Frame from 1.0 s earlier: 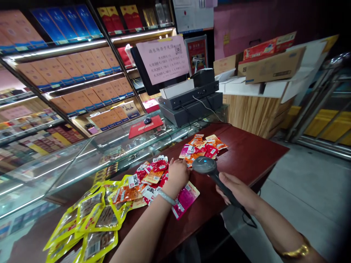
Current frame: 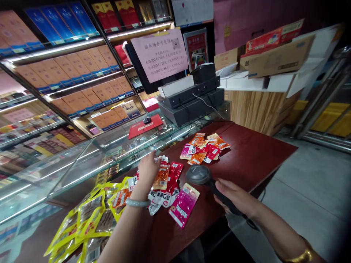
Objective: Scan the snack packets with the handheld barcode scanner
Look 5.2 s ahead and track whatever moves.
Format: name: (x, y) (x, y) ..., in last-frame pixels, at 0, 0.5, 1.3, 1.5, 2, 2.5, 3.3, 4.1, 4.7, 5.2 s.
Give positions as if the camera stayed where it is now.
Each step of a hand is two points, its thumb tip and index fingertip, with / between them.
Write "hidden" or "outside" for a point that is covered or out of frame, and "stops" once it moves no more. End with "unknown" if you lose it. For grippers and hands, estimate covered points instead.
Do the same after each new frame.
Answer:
black handheld barcode scanner: (207, 181) (214, 176) (208, 184) (211, 186) (224, 180) (224, 173) (227, 179) (214, 176) (218, 171) (228, 172)
magenta snack packet: (187, 151) (191, 148) (177, 168) stops
red and white snack packet: hidden (200, 154) (200, 154) (200, 154) (201, 153) (195, 165) (166, 178) hidden hidden hidden
orange snack packet: hidden hidden hidden (198, 165) (198, 165) (198, 163) (197, 160) (183, 179) (183, 179) hidden
orange snack packet: hidden hidden hidden hidden hidden (193, 143) (193, 143) (193, 143) (198, 145) (168, 174)
left hand: (162, 158)/(158, 152) (191, 155)/(184, 153) (172, 166)/(171, 164) (166, 165)/(162, 162) (204, 160)/(195, 150) (196, 175)/(189, 157) (199, 168)/(190, 161) (177, 168)/(172, 162) (203, 152)/(198, 144) (210, 166)/(209, 156)
right hand: (214, 182)/(214, 193) (221, 177)/(221, 190) (215, 186)/(218, 201) (220, 187)/(220, 200) (233, 183)/(234, 196) (232, 175)/(231, 188) (237, 184)/(237, 197) (222, 179)/(219, 188) (225, 173)/(218, 179) (237, 173)/(236, 187)

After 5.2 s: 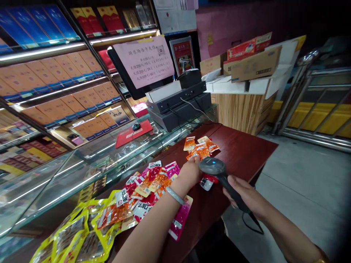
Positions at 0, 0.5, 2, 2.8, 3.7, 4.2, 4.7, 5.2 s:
black handheld barcode scanner: (219, 175) (225, 180) (195, 195) (236, 190) (205, 196) (233, 191) (249, 188) (229, 188)
orange snack packet: (194, 156) (197, 165) (174, 178) (148, 184) (148, 184) hidden hidden hidden
red and white snack packet: (208, 181) (208, 181) (208, 181) (204, 181) (182, 181) (159, 193) stops
red and white snack packet: hidden hidden (207, 172) (207, 172) (207, 172) (207, 172) (214, 170) (198, 178)
left hand: (202, 170)/(201, 159) (196, 170)/(193, 157) (165, 174)/(168, 176) (202, 178)/(190, 170) (177, 171)/(178, 168) (188, 168)/(185, 161) (216, 178)/(207, 169) (198, 186)/(189, 178)
right hand: (227, 176)/(227, 189) (233, 183)/(234, 197) (202, 196)/(203, 208) (246, 195)/(246, 213) (213, 200)/(212, 211) (243, 196)/(242, 210) (261, 194)/(259, 209) (239, 193)/(235, 203)

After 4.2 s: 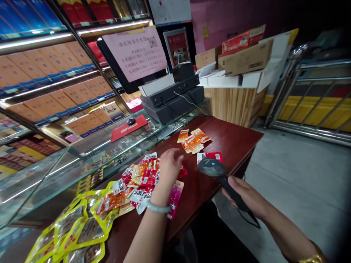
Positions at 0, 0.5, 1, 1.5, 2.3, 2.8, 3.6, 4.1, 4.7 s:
black handheld barcode scanner: (219, 175) (233, 171) (215, 172) (215, 171) (213, 170) (200, 158) (199, 151) (199, 162) (207, 158)
red and white snack packet: (211, 157) (204, 158) (188, 165) (170, 204) stops
orange snack packet: (192, 145) (192, 145) (192, 145) (191, 145) (189, 150) (175, 154) stops
orange snack packet: (183, 136) (183, 136) (183, 136) (183, 136) (183, 136) (183, 136) (181, 133) (166, 150) (161, 150)
left hand: (180, 157)/(177, 151) (206, 166)/(198, 158) (189, 173)/(181, 167) (192, 148)/(182, 150) (182, 151)/(183, 154) (175, 144)/(172, 146) (177, 140)/(175, 141) (170, 151)/(165, 150) (182, 141)/(178, 141)
right hand: (226, 177)/(226, 190) (242, 175)/(240, 188) (223, 175)/(220, 184) (222, 173)/(223, 184) (221, 172)/(221, 183) (206, 157)/(206, 168) (204, 151)/(206, 163) (205, 162)/(205, 172) (213, 158)/(214, 169)

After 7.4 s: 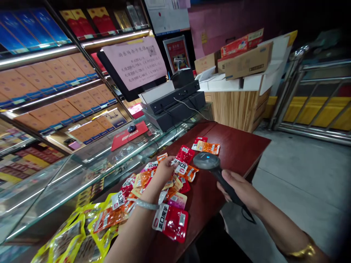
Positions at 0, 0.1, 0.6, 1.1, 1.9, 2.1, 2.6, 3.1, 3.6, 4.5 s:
black handheld barcode scanner: (213, 169) (210, 169) (209, 173) (225, 171) (212, 179) (211, 179) (221, 169) (213, 164) (207, 187) (214, 196)
red and white snack packet: (172, 221) (172, 221) (172, 221) (172, 221) (172, 221) (172, 221) (172, 221) (172, 221) (172, 221) (181, 232)
red and white snack packet: (183, 160) (180, 165) (169, 180) (169, 180) (169, 180) hidden hidden hidden hidden hidden
orange snack packet: (208, 148) (208, 148) (208, 148) (211, 149) (183, 157) (173, 170) hidden hidden hidden hidden
red and white snack packet: (199, 142) (199, 142) (199, 142) (199, 142) (199, 142) (199, 142) (200, 141) (186, 160) (167, 177) (166, 178)
left hand: (181, 163)/(179, 162) (180, 169)/(177, 167) (167, 169)/(165, 166) (211, 155)/(209, 148) (180, 153)/(178, 155) (175, 158)/(172, 156) (200, 147)/(194, 142) (189, 169)/(181, 163) (162, 196)/(156, 184) (203, 194)/(198, 174)
right hand: (221, 171)/(222, 184) (218, 171)/(219, 183) (217, 175)/(218, 187) (233, 174)/(230, 185) (220, 182)/(219, 193) (218, 181)/(214, 190) (229, 171)/(221, 175) (220, 167)/(217, 178) (214, 190)/(217, 202) (220, 206)/(219, 211)

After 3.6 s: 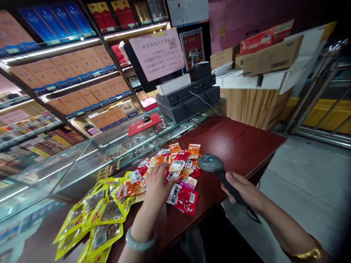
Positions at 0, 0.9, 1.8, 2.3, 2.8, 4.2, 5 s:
black handheld barcode scanner: (218, 170) (224, 178) (217, 179) (211, 182) (213, 181) (185, 142) (186, 140)
red and white snack packet: (183, 199) (191, 206) (173, 212) (173, 212) (176, 199) (170, 189) (170, 189)
red and white snack packet: (180, 161) (177, 163) (154, 178) (147, 183) hidden hidden hidden
orange snack packet: hidden hidden hidden hidden hidden (160, 146) (173, 154)
left hand: (174, 176)/(170, 166) (212, 179)/(208, 162) (186, 164)/(176, 157) (178, 166)/(170, 158) (190, 194)/(181, 173) (163, 150)/(161, 149) (166, 150)/(163, 148)
right hand: (225, 172)/(226, 185) (230, 186)/(227, 192) (222, 185)/(225, 199) (217, 186)/(220, 196) (219, 186)/(223, 195) (188, 147)/(193, 147) (191, 142)/(192, 146)

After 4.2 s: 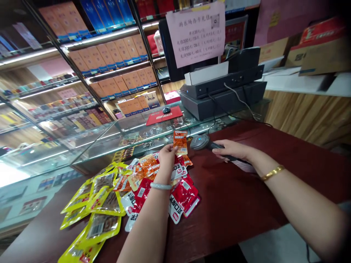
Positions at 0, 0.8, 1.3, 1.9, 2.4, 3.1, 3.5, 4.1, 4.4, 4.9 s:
orange snack packet: (180, 143) (198, 159) (198, 159) (198, 159) (198, 159) (198, 159) (198, 159) hidden hidden hidden
red and white snack packet: (179, 169) (179, 169) (184, 168) (212, 185) (212, 185) (212, 185) (212, 185) hidden hidden hidden
red and white snack packet: hidden hidden hidden (188, 169) (194, 161) (193, 165) (187, 161) (205, 162) stops
left hand: (179, 147)/(176, 145) (182, 149)/(179, 145) (178, 151)/(177, 154) (186, 158)/(185, 160) (189, 148)/(190, 151) (201, 166)/(194, 161) (196, 160)/(188, 159) (192, 158)/(177, 157) (194, 162)/(180, 157) (188, 154)/(181, 154)
right hand: (212, 152)/(217, 153) (217, 146)/(216, 151) (214, 151)/(215, 156) (216, 152)/(217, 158) (218, 146)/(218, 154) (220, 143)/(220, 152) (220, 144)/(220, 153) (217, 147)/(219, 155) stops

